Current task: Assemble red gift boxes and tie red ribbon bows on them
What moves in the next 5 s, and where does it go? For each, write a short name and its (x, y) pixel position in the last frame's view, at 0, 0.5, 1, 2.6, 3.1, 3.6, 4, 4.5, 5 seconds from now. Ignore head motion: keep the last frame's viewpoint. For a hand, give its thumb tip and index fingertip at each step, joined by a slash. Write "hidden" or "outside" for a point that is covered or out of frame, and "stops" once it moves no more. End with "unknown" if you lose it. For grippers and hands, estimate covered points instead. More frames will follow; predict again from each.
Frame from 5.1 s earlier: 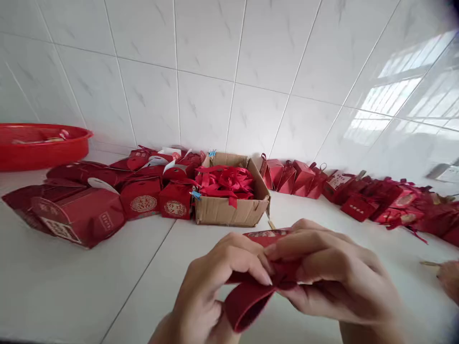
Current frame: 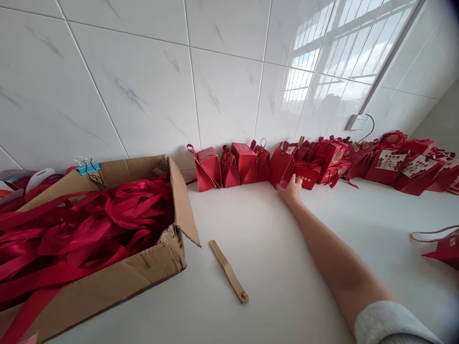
right hand: (277, 185)/(292, 175) (272, 187)/(275, 183) (266, 198)/(267, 193) unknown

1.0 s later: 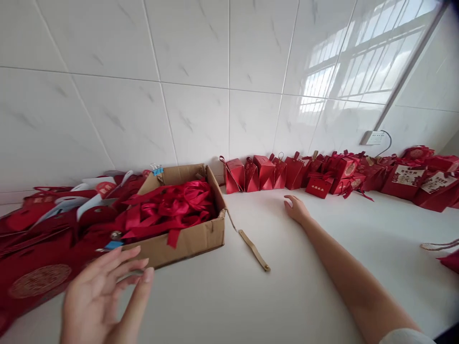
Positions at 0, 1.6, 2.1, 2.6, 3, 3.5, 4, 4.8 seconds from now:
red gift box with round flaps and cord handle: hidden outside outside (167, 328) (192, 318) (194, 315) (204, 325) (210, 327)
left hand: (159, 265)/(127, 246) outside outside (105, 319)/(122, 296) (169, 294)/(165, 290) (186, 292)/(165, 276) (195, 302)/(172, 275) (199, 304)/(174, 271)

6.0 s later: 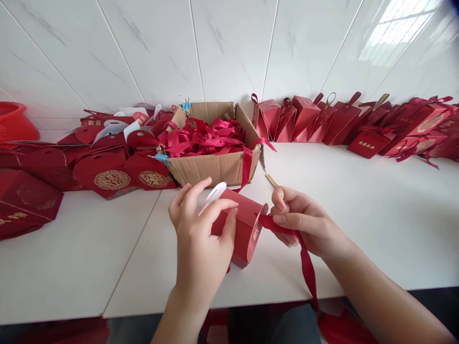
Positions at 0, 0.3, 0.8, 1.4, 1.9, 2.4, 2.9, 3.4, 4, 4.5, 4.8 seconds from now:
red gift box with round flaps and cord handle: (240, 227) (240, 229) (235, 222) (229, 238) (229, 238) (229, 238) (227, 238) (230, 241) (231, 241) (234, 246) (234, 244)
red satin ribbon: (306, 260) (296, 257) (289, 258) (279, 238) (251, 222) (235, 256) (268, 220) (258, 222) (257, 219) (251, 219) (249, 219)
left hand: (229, 210)/(234, 208) (228, 215)/(243, 210) (246, 218)/(251, 226) (210, 205)/(215, 208) (119, 196)/(128, 206) (130, 205)/(152, 215) (199, 199)/(201, 194) (202, 204)/(202, 199) (202, 207)/(207, 198) (197, 203)/(204, 201) (202, 198)/(202, 209)
right hand: (272, 217)/(286, 215) (265, 219)/(279, 217) (261, 222)/(275, 220) (280, 231)/(281, 213) (320, 232)/(318, 222) (265, 181)/(235, 169) (224, 187)/(240, 199) (211, 208)/(231, 213) (209, 209)/(225, 217) (207, 208)/(219, 220) (206, 208)/(218, 218)

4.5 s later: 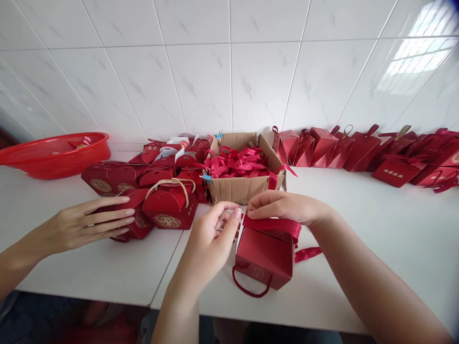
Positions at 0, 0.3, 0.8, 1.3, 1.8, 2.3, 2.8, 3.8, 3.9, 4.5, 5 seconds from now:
red satin ribbon: (283, 227) (280, 228) (259, 221) (255, 221) (263, 223) stops
left hand: (242, 210)/(243, 211) (244, 207)/(241, 216) (206, 191)/(203, 197) (163, 190)/(151, 177) (240, 226)/(243, 212) (238, 217)/(241, 218) (242, 213)/(244, 229) (242, 211)/(240, 226) (240, 211)/(235, 227) (233, 250)/(232, 267) (213, 198)/(215, 183)
right hand: (248, 215)/(256, 226) (247, 215)/(254, 225) (258, 193)/(266, 201) (295, 206)/(306, 211) (298, 251)/(291, 232) (300, 236)/(295, 232) (297, 227)/(301, 235) (311, 220)/(315, 238) (316, 218)/(323, 242) (304, 251)/(282, 246) (326, 223)/(322, 228)

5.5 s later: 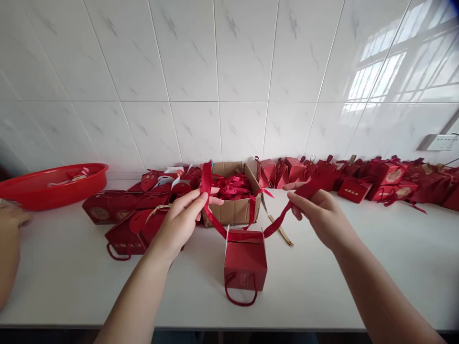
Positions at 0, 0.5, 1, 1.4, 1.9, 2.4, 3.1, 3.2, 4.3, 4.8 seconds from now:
red satin ribbon: (245, 236) (244, 235) (244, 223) (243, 222) (240, 223) (241, 222) (241, 220) (241, 220) (243, 214) (254, 172)
left hand: (210, 192)/(219, 199) (209, 195)/(213, 193) (234, 176)/(226, 181) (234, 173)/(225, 180) (237, 175)/(234, 178) (233, 177)/(237, 170) (232, 175)/(235, 167) (232, 174)/(233, 165) (238, 169)/(231, 160) (254, 175)/(239, 164)
right hand: (288, 193)/(285, 199) (277, 177)/(288, 196) (269, 171)/(274, 185) (269, 170)/(274, 182) (269, 170)/(274, 180) (268, 170)/(269, 180) (267, 169)/(268, 178) (267, 168)/(267, 175) (269, 163)/(268, 170) (255, 176)/(250, 178)

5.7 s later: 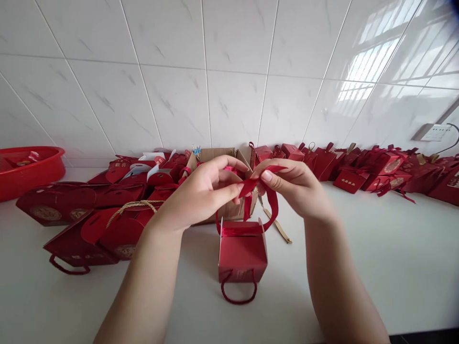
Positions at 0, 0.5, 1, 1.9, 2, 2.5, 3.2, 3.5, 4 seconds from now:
red satin ribbon: (251, 186) (245, 189) (239, 187) (242, 227) (242, 227) (242, 229) (243, 241) stops
left hand: (245, 187)/(253, 176) (240, 180)/(241, 173) (242, 177)/(240, 163) (176, 237)/(174, 223) (177, 246)/(175, 234) (181, 267)/(181, 257) (175, 272)/(177, 259) (233, 249)/(236, 245) (242, 250)/(243, 245)
right hand: (262, 175)/(251, 183) (259, 186)/(247, 192) (255, 177)/(241, 178) (302, 226)/(298, 231) (301, 234)/(298, 240) (308, 255)/(313, 269) (323, 248)/(318, 240) (272, 246)/(266, 241) (253, 258)/(249, 238)

